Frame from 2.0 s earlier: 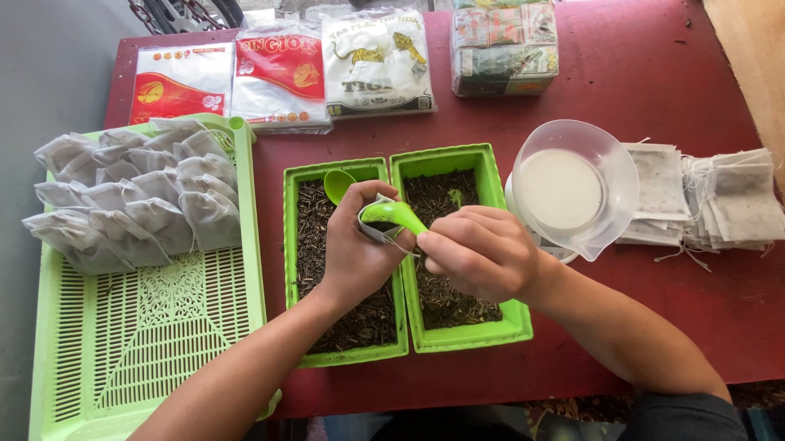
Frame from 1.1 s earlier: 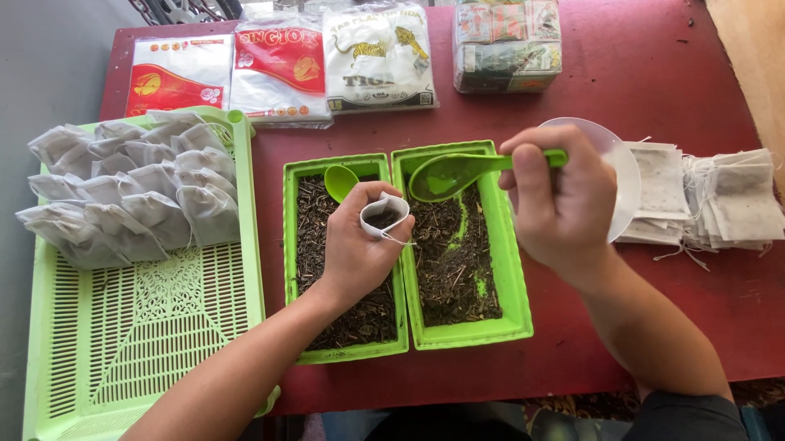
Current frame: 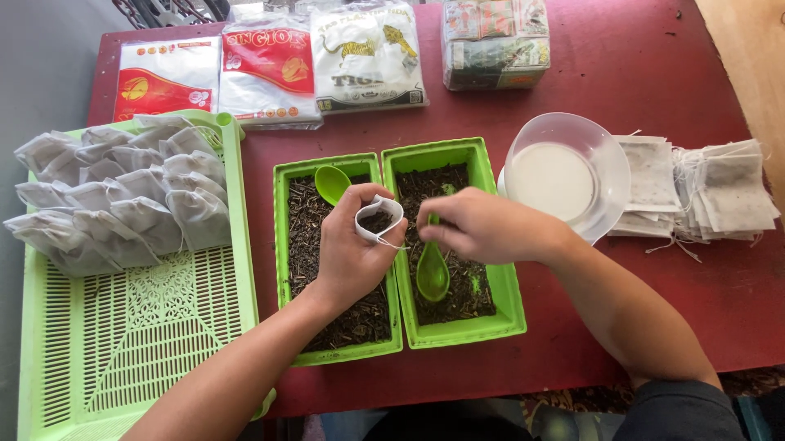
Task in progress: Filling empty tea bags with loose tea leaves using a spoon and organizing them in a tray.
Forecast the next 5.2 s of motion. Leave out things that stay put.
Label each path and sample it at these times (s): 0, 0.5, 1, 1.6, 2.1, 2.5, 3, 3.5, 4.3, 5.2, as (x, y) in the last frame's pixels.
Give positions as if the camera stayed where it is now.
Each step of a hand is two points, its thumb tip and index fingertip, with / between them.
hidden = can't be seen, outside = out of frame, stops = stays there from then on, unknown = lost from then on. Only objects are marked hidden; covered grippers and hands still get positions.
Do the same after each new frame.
green plastic spoon: (432, 257) (454, 182) (457, 186) (463, 194) stops
white drawstring tea bag: (379, 220) (378, 219) (378, 219) (375, 226) (407, 211) (423, 226) (434, 233) (434, 232) (432, 232) (429, 244)
left hand: (404, 219)/(392, 198) (403, 220)/(392, 198) (403, 219)/(391, 197) (399, 234)/(378, 181) (409, 228)/(417, 216) (428, 243)/(447, 231) (425, 233)/(442, 226) (434, 260)/(436, 241) (444, 267)/(439, 250) (433, 234)/(423, 250)
right hand: (421, 227)/(425, 240) (467, 157)/(476, 136) (471, 163)/(476, 124) (387, 247)/(370, 225) (415, 226)/(412, 209) (437, 229)/(449, 219) (456, 228)/(459, 228) (455, 225)/(459, 228) (440, 239)/(442, 241) (440, 239)/(444, 245)

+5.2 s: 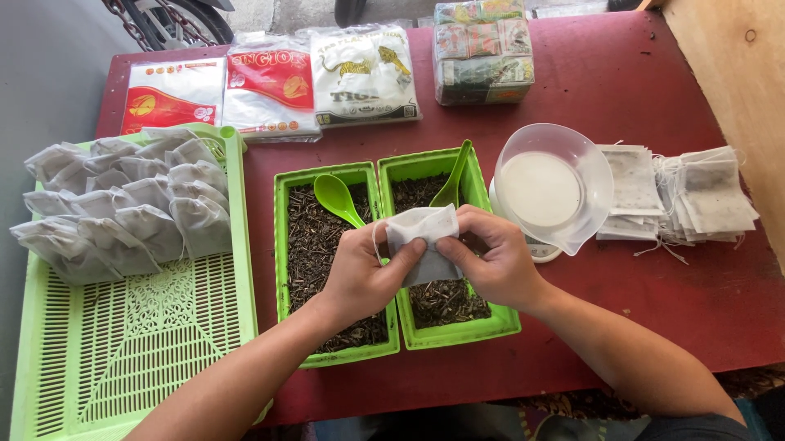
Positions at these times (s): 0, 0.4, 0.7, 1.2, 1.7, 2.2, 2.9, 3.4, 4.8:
white drawstring tea bag: (424, 243) (421, 220) (427, 220) (425, 216) (418, 214) (425, 225) (430, 237) (438, 248) (482, 211)
left hand: (427, 233)/(418, 248) (439, 249)/(433, 247) (437, 254)/(434, 251) (428, 258)/(429, 241) (419, 228)/(425, 223) (428, 235)/(429, 232) (426, 235)/(432, 243) (433, 254)/(432, 255) (441, 188)/(449, 194)
right hand: (435, 238)/(438, 244) (432, 249)/(434, 240) (431, 243)/(436, 235) (437, 245)/(444, 226) (434, 245)/(438, 226) (438, 239)/(439, 237) (439, 233)/(435, 238) (439, 240)/(446, 250) (496, 212)/(493, 198)

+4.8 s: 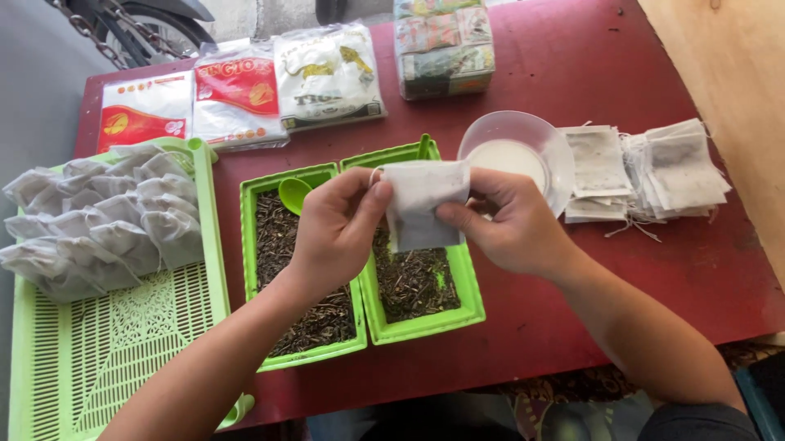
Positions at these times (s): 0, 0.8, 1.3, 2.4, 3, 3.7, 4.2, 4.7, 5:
white drawstring tea bag: (424, 203) (511, 153) (500, 145) (498, 138) stops
left hand: (381, 184)/(393, 189) (499, 158)/(497, 128) (482, 143)/(485, 117) (411, 250)/(422, 212) (416, 275)/(418, 223) (419, 266)/(416, 224) (417, 263)/(415, 228) (414, 263)/(413, 228) (424, 267)/(418, 235)
right hand: (436, 204)/(433, 190) (527, 144)/(532, 149) (520, 131)/(521, 127) (390, 267)/(390, 251) (393, 268)/(401, 262) (402, 263)/(405, 259) (410, 266)/(408, 258) (412, 267)/(408, 258) (416, 263)/(430, 261)

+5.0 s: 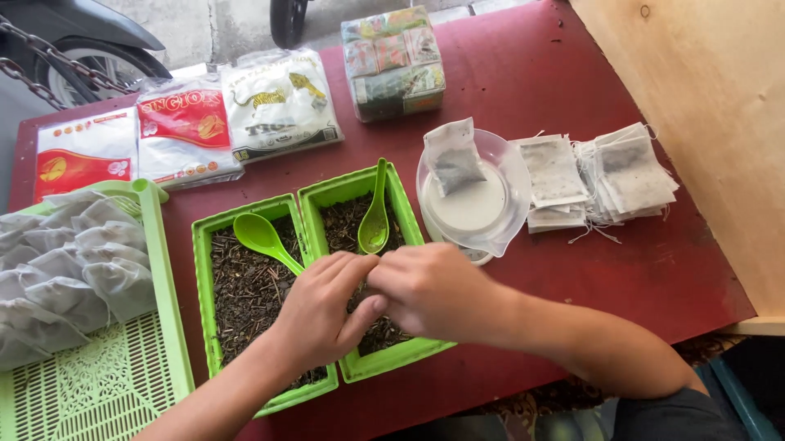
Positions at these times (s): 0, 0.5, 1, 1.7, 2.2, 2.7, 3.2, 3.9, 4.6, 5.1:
white drawstring tea bag: (453, 156) (452, 154) (449, 160) (440, 166) (311, 255) (297, 258) (302, 260) (309, 260) (292, 263) (252, 243)
left hand: (385, 300)/(379, 265) (440, 152)/(417, 122) (443, 158)/(423, 133) (421, 157)/(418, 153) (267, 245)/(280, 243) (268, 244)/(280, 244) (272, 244)/(278, 245) (278, 251)/(284, 246) (255, 251)/(269, 251) (202, 241)/(218, 236)
right hand: (379, 295)/(393, 291) (469, 140)/(466, 119) (461, 133)/(459, 125) (451, 136)/(453, 139) (315, 218)/(313, 218) (296, 245)/(291, 222) (304, 247)/(300, 245) (313, 239)/(307, 237) (301, 229)/(295, 205) (321, 260)/(315, 236)

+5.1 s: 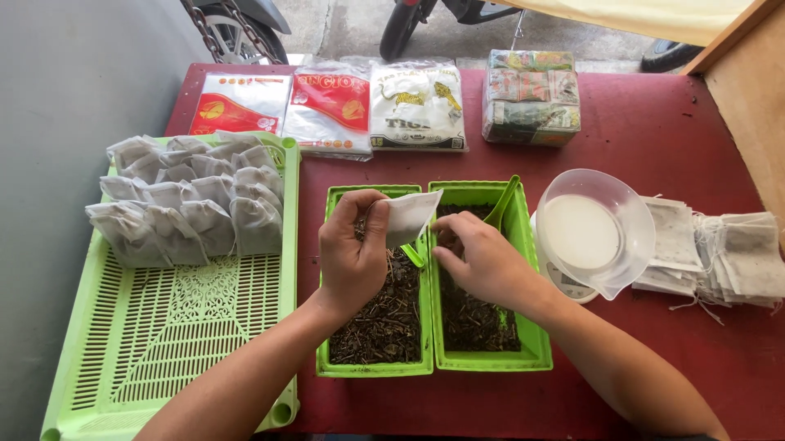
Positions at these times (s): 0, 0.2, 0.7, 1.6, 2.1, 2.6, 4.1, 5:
white drawstring tea bag: (410, 217) (410, 221) (411, 226) (426, 237) (436, 246) (433, 247) (438, 255) (473, 251)
left hand: (377, 202)/(386, 202) (376, 197)/(384, 196) (380, 198)/(388, 198) (410, 213)/(422, 216) (418, 223)/(425, 226) (413, 223)/(421, 237) (418, 241)/(400, 264) (414, 230)/(385, 262)
right hand: (438, 252)/(434, 230) (442, 234)/(435, 208) (438, 215)/(429, 182) (442, 206)/(428, 199) (446, 229)/(443, 227) (424, 242)/(416, 228) (437, 248)/(448, 252) (460, 241)/(475, 245)

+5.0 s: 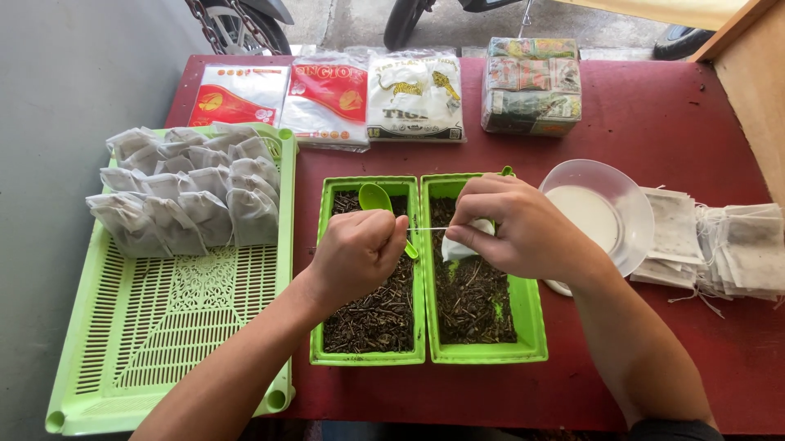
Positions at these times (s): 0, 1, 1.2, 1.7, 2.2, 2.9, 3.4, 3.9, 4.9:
white drawstring tea bag: (464, 241) (463, 231) (452, 225) (302, 234) (184, 238) (215, 236) (223, 232) (127, 256) (144, 282)
left hand: (405, 220)/(376, 252) (417, 214)/(404, 187) (449, 244)/(425, 170) (308, 239)/(308, 222) (182, 241)/(172, 245) (201, 240)/(190, 227) (231, 261)/(217, 247) (138, 266)/(120, 259) (141, 288)/(138, 273)
right hand: (451, 231)/(466, 236) (461, 210)/(463, 212) (461, 207)/(466, 207) (300, 213)/(294, 197) (177, 213)/(177, 213) (221, 218)/(220, 211) (223, 218)/(228, 205) (124, 245)/(127, 239) (147, 297)/(148, 294)

